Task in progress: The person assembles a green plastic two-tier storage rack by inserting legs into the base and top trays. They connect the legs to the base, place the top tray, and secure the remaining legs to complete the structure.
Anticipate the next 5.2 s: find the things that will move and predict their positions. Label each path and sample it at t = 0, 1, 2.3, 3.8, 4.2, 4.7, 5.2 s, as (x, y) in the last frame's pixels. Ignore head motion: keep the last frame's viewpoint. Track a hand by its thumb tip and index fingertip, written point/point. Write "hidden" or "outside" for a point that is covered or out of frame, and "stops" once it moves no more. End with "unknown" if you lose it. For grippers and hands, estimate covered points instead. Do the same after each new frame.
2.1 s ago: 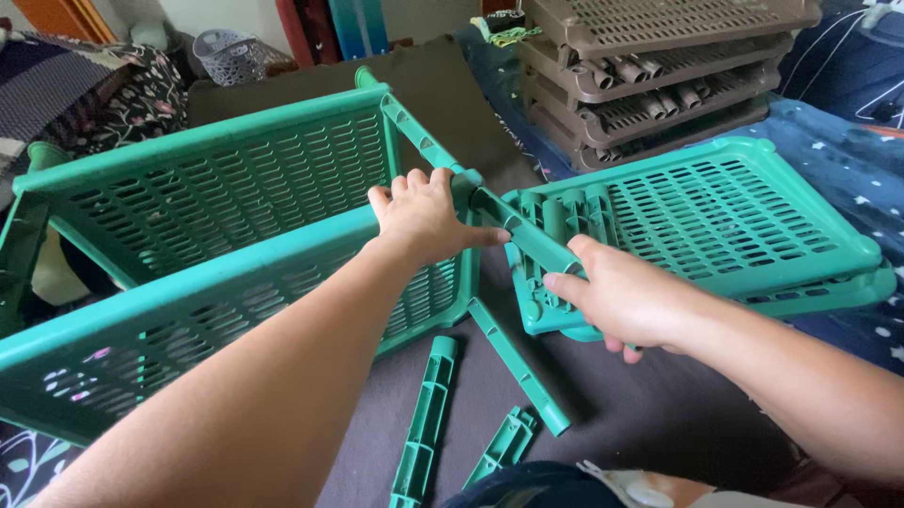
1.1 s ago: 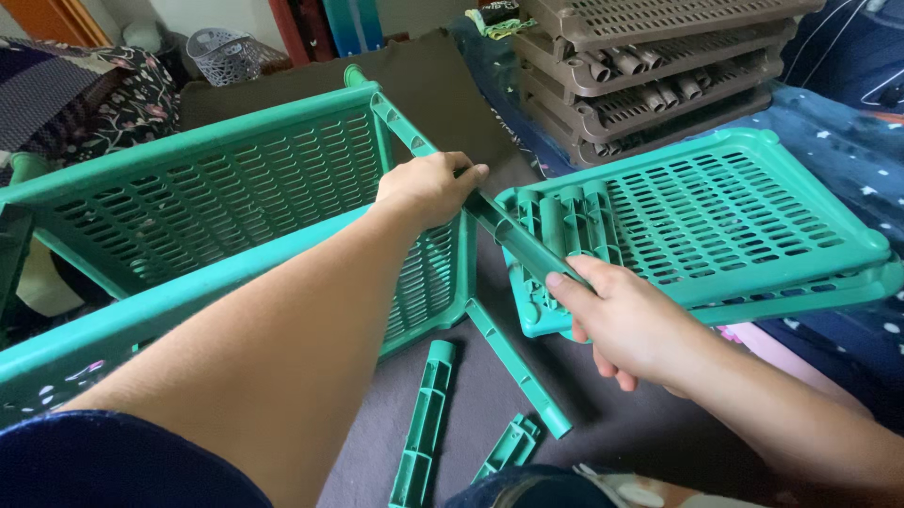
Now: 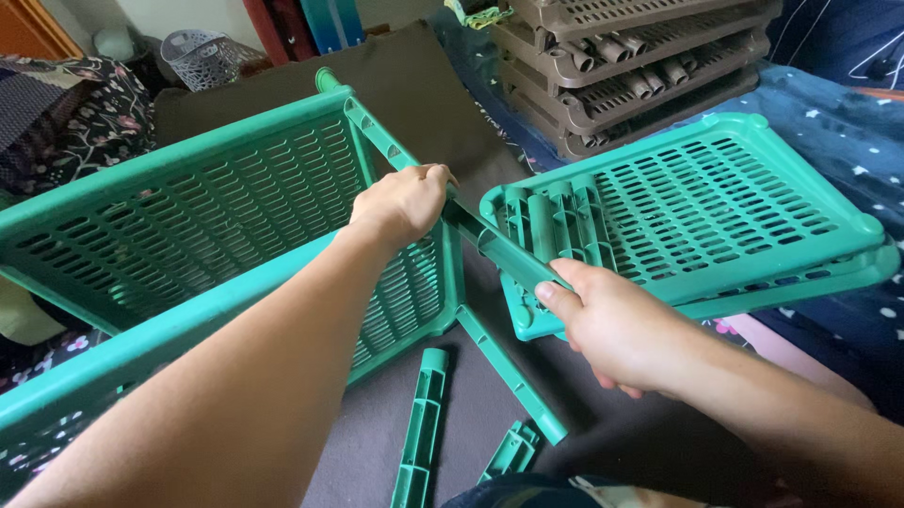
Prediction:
green plastic rack frame: (226, 282) (220, 279) (191, 305) (52, 425) (52, 425) (145, 395) (168, 380)
green plastic rack leg: (508, 254) (503, 256) (461, 158) (409, 133) stops
green plastic rack leg: (422, 429) (422, 429) (422, 429) (373, 456) (364, 465) (284, 504) (297, 490)
left hand: (432, 180)/(449, 186) (439, 174)/(443, 184) (111, 387)/(41, 375) outside/(268, 500) outside (66, 468)/(70, 440) (66, 471)/(81, 472)
right hand: (535, 294)/(540, 299) (524, 295)/(527, 292) (512, 161)/(518, 123) outside/(335, 477) outside outside outside

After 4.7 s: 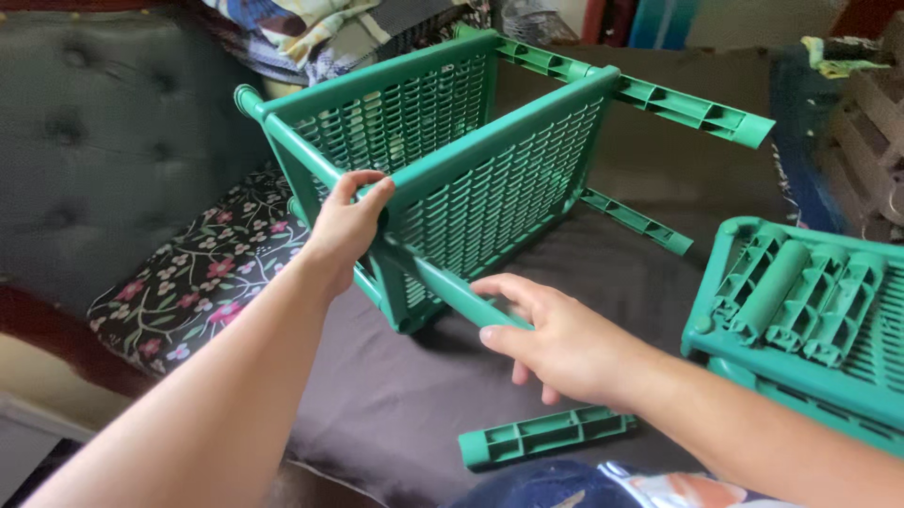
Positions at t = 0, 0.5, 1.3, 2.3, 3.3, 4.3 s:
green plastic rack leg: (455, 294) (472, 286) (466, 295) (465, 298) stops
left hand: (391, 182)/(389, 176) (386, 186)/(380, 199) (382, 193)/(399, 205) (377, 200)/(347, 205) (377, 204)/(387, 213) (375, 204)/(384, 218)
right hand: (483, 337)/(475, 294) (517, 332)/(498, 294) (505, 335)/(487, 300) (512, 334)/(481, 284) (502, 325)/(474, 293) (502, 330)/(477, 301)

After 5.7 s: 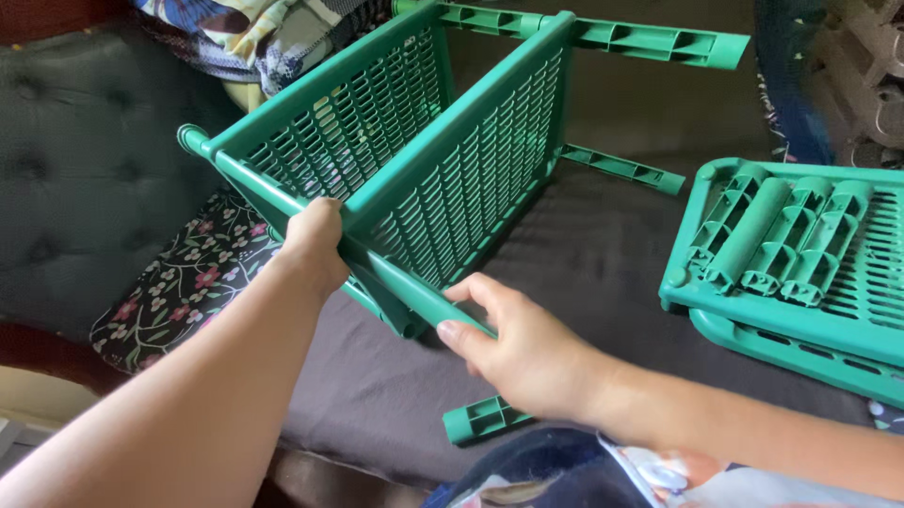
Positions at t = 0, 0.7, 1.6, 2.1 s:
green plastic rack leg: (421, 298) (429, 306) (437, 307) (437, 307)
green plastic rack leg: (506, 413) (506, 413) (506, 413) (525, 380)
left hand: (340, 202)/(351, 208) (343, 205)/(351, 215) (402, 285)/(376, 288) (455, 348)/(450, 329)
right hand: (434, 326)/(430, 317) (444, 361)/(444, 347) (623, 427)/(589, 370) (586, 382)/(588, 365)

